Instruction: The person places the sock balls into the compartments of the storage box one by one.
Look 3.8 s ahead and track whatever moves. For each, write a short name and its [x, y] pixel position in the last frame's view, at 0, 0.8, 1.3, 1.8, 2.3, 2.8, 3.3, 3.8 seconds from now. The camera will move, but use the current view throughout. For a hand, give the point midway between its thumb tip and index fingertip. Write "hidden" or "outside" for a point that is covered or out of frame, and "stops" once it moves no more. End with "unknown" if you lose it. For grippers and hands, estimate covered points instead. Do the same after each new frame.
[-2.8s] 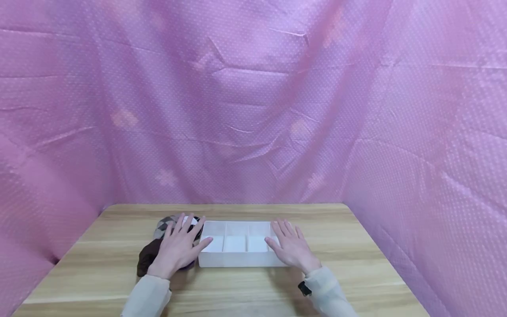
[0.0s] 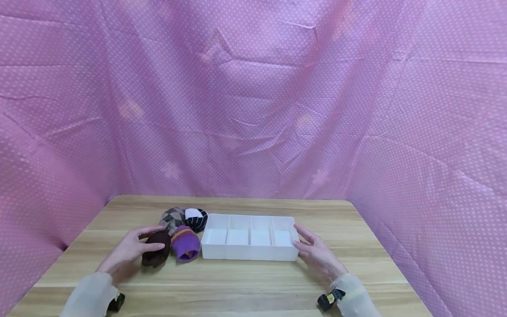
dark brown sock ball: [156, 249] [156, 250] [156, 251] [155, 249] [157, 246] [160, 239] [170, 237] [180, 231]
left hand: [161, 235] [160, 238] [159, 239] [156, 238] [156, 234] [157, 227] [165, 224] [175, 219]

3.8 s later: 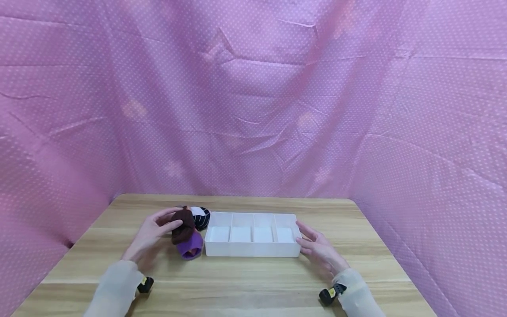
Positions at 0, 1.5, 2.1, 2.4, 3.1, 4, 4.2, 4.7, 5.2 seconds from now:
dark brown sock ball: [182, 226] [210, 220] [216, 221] [217, 223] [218, 229] stops
left hand: [178, 216] [209, 210] [218, 212] [219, 214] [216, 216] [198, 220] [194, 222] [188, 223] [190, 228]

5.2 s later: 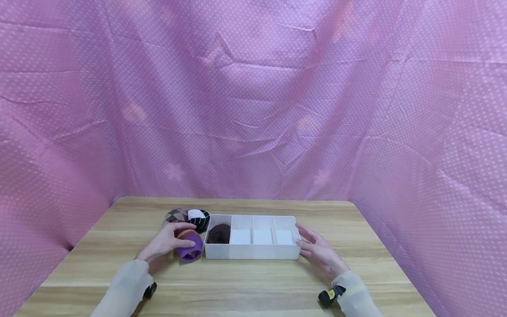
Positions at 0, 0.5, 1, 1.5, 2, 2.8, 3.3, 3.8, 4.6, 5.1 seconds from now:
purple sock ball with orange stripe: [189, 245] [189, 249] [189, 244] [191, 234] [204, 229] [230, 227] [234, 226] [242, 233] stops
left hand: [192, 234] [193, 239] [190, 232] [190, 226] [205, 221] [232, 220] [239, 219] [238, 223] [236, 224] [221, 223]

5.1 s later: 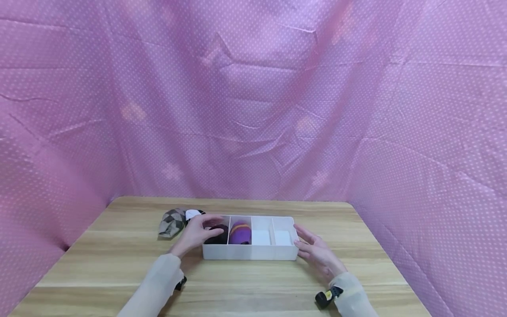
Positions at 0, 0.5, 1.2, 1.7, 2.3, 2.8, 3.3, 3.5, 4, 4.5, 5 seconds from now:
beige argyle sock ball: [171, 224] [171, 224] [171, 224] [171, 224] [171, 224] [171, 224] [174, 230] [172, 234] [170, 239] [171, 241] [179, 228]
left hand: [220, 224] [211, 221] [194, 217] [175, 214] [165, 212] [172, 212] [176, 216] [176, 219] [176, 225] [175, 225] [176, 211]

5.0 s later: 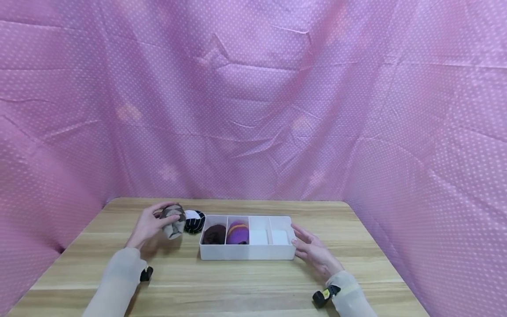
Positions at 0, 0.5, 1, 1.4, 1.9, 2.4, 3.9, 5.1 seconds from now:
beige argyle sock ball: [173, 221] [186, 220] [204, 221] [213, 220] [228, 223] [241, 226] [260, 228] [261, 231]
left hand: [173, 209] [185, 208] [201, 208] [213, 208] [227, 211] [242, 214] [260, 217] [260, 220]

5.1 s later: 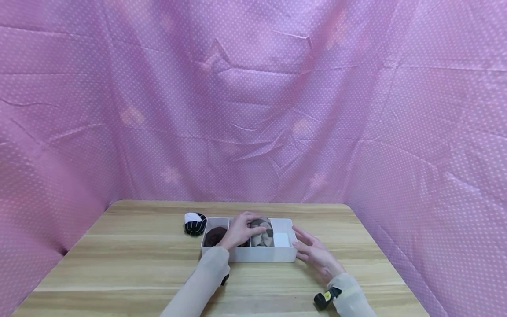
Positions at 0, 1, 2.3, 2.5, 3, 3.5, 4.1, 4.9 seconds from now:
left hand: [261, 222] [257, 228] [239, 226] [229, 223] [208, 218] [196, 216] [191, 215] [199, 222]

